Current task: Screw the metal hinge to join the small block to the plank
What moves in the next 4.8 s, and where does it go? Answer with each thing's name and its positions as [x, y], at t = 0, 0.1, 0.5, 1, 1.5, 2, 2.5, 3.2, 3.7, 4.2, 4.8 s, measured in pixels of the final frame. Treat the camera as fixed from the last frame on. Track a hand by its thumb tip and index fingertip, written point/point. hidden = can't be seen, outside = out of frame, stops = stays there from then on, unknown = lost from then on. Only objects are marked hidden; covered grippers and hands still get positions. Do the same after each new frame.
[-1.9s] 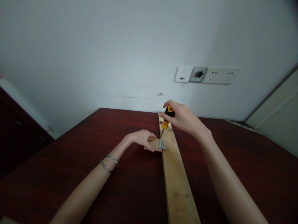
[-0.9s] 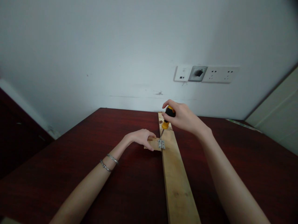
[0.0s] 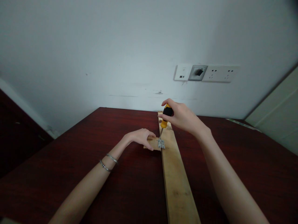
yellow and black screwdriver: [165, 120] [165, 119] [166, 119] [166, 118] [166, 117] [168, 116] [174, 113] [176, 113] [178, 112] [178, 115] [176, 119]
left hand: [153, 151]/[155, 142] [153, 151]/[156, 142] [153, 151]/[156, 141] [153, 151]/[156, 142] [153, 151]/[156, 142] [153, 152]/[157, 142] [153, 149]/[156, 136] [156, 142]/[157, 139] stops
right hand: [162, 116]/[162, 107] [164, 116]/[161, 107] [163, 115]/[162, 107] [166, 115]/[162, 105] [168, 114]/[163, 104] [170, 113]/[166, 102] [177, 109]/[174, 97] [178, 108]/[175, 97] [180, 108]/[177, 96] [179, 110]/[177, 98] [176, 112]/[174, 103]

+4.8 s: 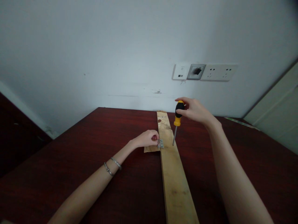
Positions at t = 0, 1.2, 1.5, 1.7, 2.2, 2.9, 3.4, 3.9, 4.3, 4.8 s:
yellow and black screwdriver: [178, 118] [171, 115] [171, 116] [171, 116] [171, 116] [169, 114] [166, 116] stops
left hand: [157, 143]/[157, 141] [158, 141]/[159, 140] [158, 141]/[159, 141] [158, 142]/[158, 141] [158, 142]/[158, 141] [157, 155]/[157, 139] [159, 156]/[159, 139] [159, 156]/[159, 139] [159, 156]/[159, 139] [160, 153]/[159, 139]
right hand: [177, 111]/[175, 102] [172, 110]/[171, 101] [171, 111]/[171, 101] [171, 111]/[171, 102] [171, 111]/[170, 102] [170, 109]/[169, 96] [166, 112]/[163, 98] [166, 112]/[163, 99] [166, 113]/[162, 99] [166, 115]/[160, 101]

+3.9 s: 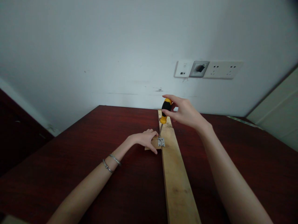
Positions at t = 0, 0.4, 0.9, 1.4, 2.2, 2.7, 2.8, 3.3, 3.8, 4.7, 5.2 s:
yellow and black screwdriver: [164, 115] [164, 116] [163, 117] [164, 116] [166, 116] [166, 116] [166, 117] [166, 117] [166, 117] [169, 116] [173, 114]
right hand: [164, 111]/[161, 97] [164, 112]/[161, 98] [165, 114]/[158, 100] [163, 113]/[159, 99] [167, 113]/[161, 101] [167, 115]/[163, 102] [165, 115]/[164, 105] [164, 115]/[163, 104] [164, 114]/[164, 104] [168, 113]/[166, 101] [172, 109]/[173, 96]

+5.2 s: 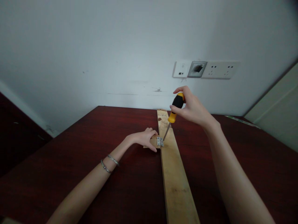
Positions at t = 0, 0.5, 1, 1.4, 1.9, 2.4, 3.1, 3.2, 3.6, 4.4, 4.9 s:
yellow and black screwdriver: [174, 113] [171, 117] [170, 117] [169, 118] [170, 117] [170, 118] [170, 117] [171, 117] [171, 117] [168, 119] [168, 120]
right hand: [173, 108]/[174, 95] [168, 111]/[171, 102] [167, 112]/[170, 103] [166, 113]/[169, 104] [167, 112]/[170, 104] [167, 112]/[170, 103] [167, 112]/[170, 103] [167, 111]/[170, 103] [167, 110]/[171, 102] [166, 116]/[166, 105] [167, 116]/[164, 105]

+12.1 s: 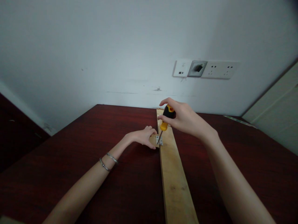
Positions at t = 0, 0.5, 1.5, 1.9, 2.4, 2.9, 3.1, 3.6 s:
yellow and black screwdriver: [166, 121] [168, 120] [170, 114] stops
right hand: [161, 117]/[160, 107] [166, 114]/[163, 104] [168, 109]/[170, 97] [166, 110]/[168, 98] stops

